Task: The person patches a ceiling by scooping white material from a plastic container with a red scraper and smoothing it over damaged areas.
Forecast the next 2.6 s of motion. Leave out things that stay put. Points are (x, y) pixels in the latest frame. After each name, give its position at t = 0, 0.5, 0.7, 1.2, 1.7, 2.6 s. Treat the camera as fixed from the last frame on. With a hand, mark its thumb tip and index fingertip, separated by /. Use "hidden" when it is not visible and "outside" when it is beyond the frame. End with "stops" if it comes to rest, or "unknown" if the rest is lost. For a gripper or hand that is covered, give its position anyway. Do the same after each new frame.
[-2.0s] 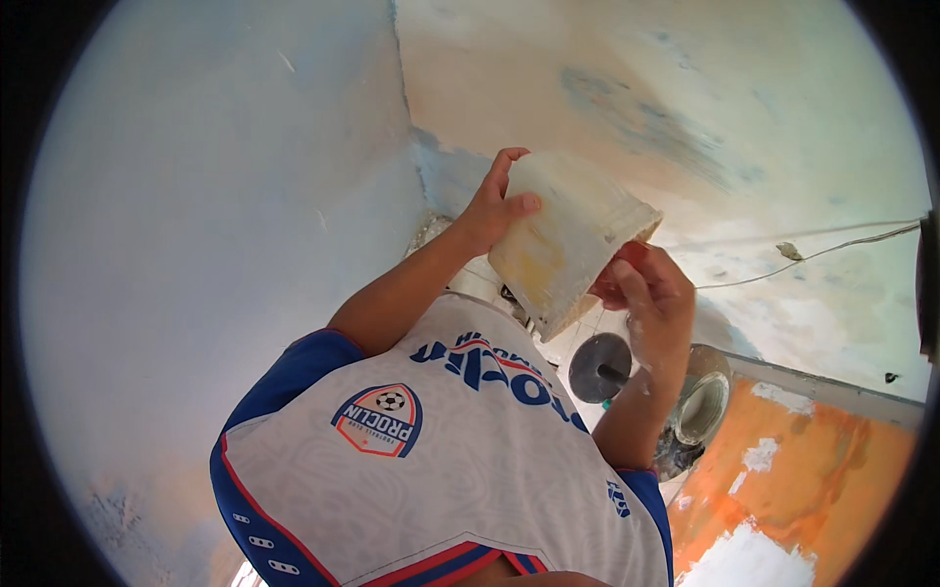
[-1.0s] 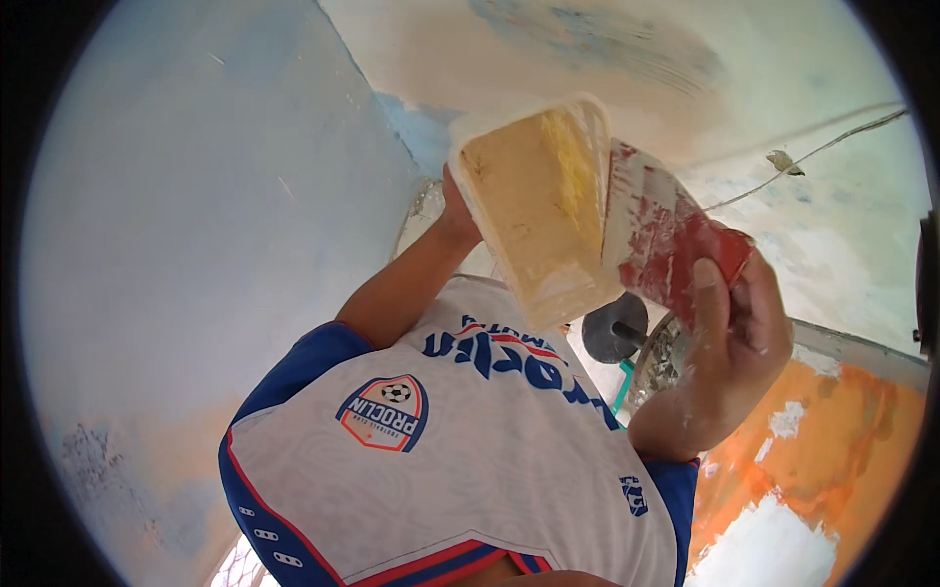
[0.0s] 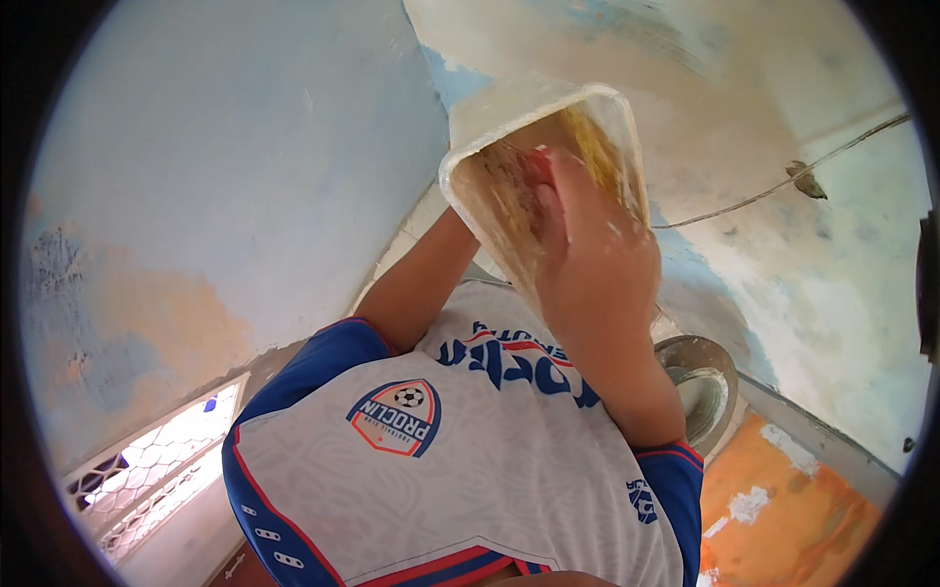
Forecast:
white plastic container: (536, 176) (524, 175) (519, 179) (501, 148) (471, 138) (385, 120)
red scraper: (521, 188) (497, 202) (512, 215) (568, 158) (583, 86) (609, 52)
left hand: (472, 127)/(537, 114) (465, 135)/(531, 114) (449, 133)/(515, 109) (422, 99)/(492, 74) (417, 100)/(470, 104) (358, 94)/(400, 90)
right hand: (552, 198)/(549, 167) (524, 209)/(518, 172) (545, 214)/(539, 170) (627, 157)/(633, 124) (621, 101)/(621, 75) (583, 63)/(606, 45)

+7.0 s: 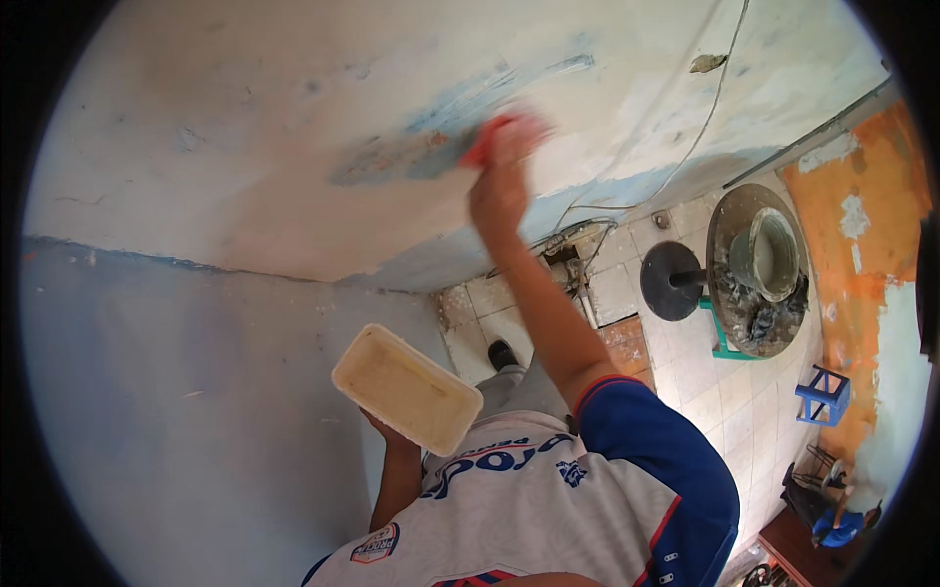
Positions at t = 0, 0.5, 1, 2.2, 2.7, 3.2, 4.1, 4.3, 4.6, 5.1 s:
white plastic container: hidden hidden hidden (390, 364) (409, 336) (452, 248) (596, 346) (579, 383) (547, 360) (526, 318)
red scraper: (507, 136) (543, 99) (514, 109) (422, 200) (609, 150) (518, 330) (719, 330) (722, 412) (646, 431) (581, 345)
right hand: (497, 167)/(507, 133) (534, 146)/(546, 109) (512, 137)/(518, 102) (449, 219)/(422, 195) (647, 189)/(647, 141) (580, 342)/(553, 330) (747, 332)/(751, 291) (758, 396)/(764, 374) (685, 411)/(670, 394) (609, 334)/(590, 304)

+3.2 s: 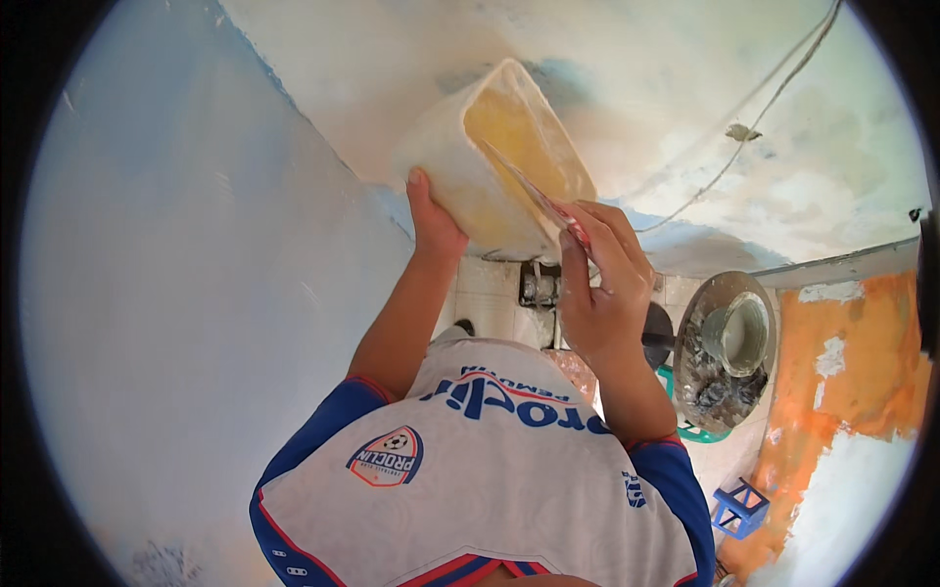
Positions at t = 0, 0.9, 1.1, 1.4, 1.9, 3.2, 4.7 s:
white plastic container: (496, 164) (577, 287) (550, 316) (529, 288) (518, 265) (434, 285) (375, 329)
red scraper: (540, 198) (686, 297) (675, 361) (600, 364) (560, 294) (617, 159) (498, 153)
left hand: (407, 170)/(441, 137) (490, 299)/(530, 234) (466, 292)/(517, 231) (442, 268)/(495, 217) (461, 233)/(498, 232) (386, 256)/(420, 255) (333, 309)/(361, 296)
right hand: (579, 235)/(568, 203) (709, 315)/(720, 276) (708, 367)/(719, 334) (638, 363)/(633, 330) (588, 292)/(581, 263) (612, 176)/(619, 163) (493, 161)/(515, 134)

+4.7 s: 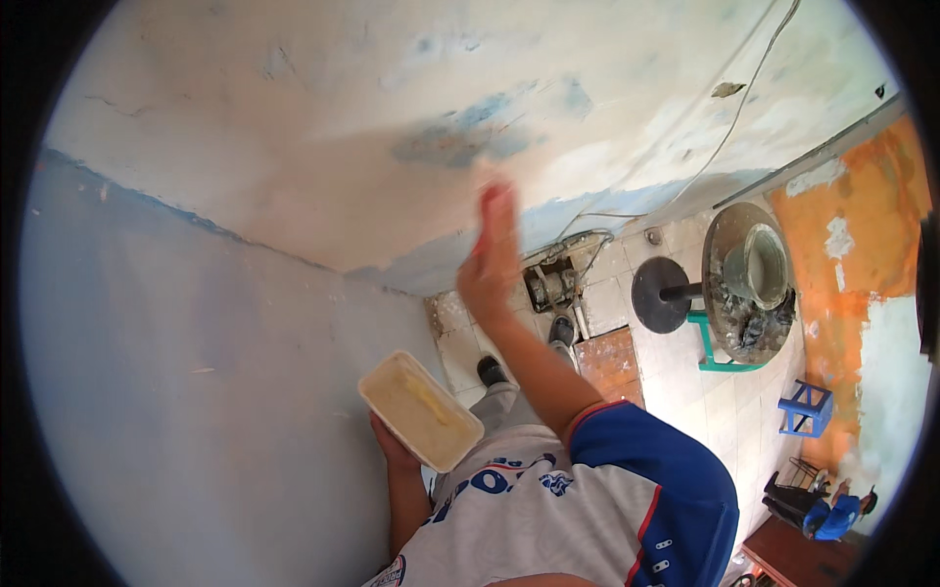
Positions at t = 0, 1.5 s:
red scraper: (493, 203) (454, 212)
right hand: (490, 211)/(507, 176) (464, 234)/(462, 203)

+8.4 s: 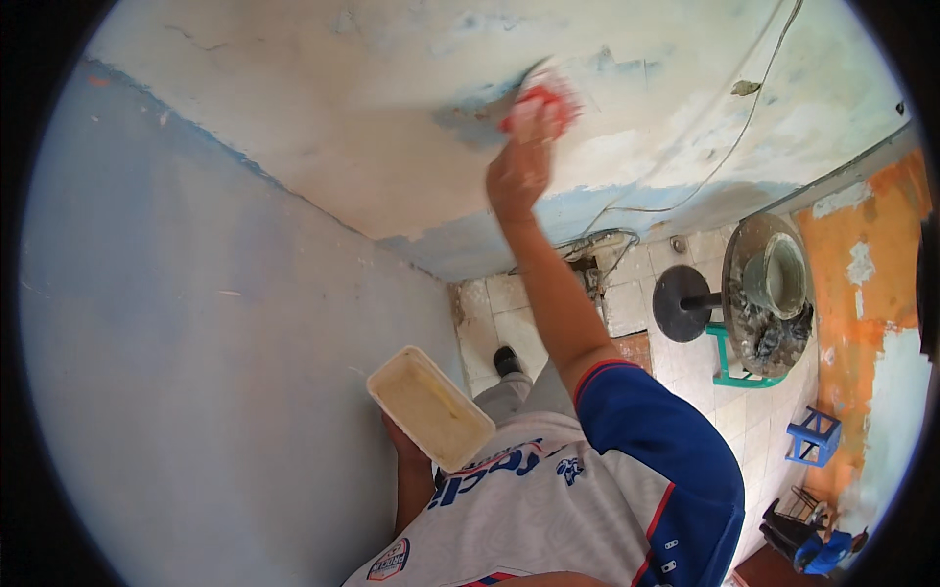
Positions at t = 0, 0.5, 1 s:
red scraper: (540, 100) (691, 109) (561, 145)
right hand: (523, 138)/(524, 108) (664, 128)/(689, 109) (579, 167)/(581, 144)

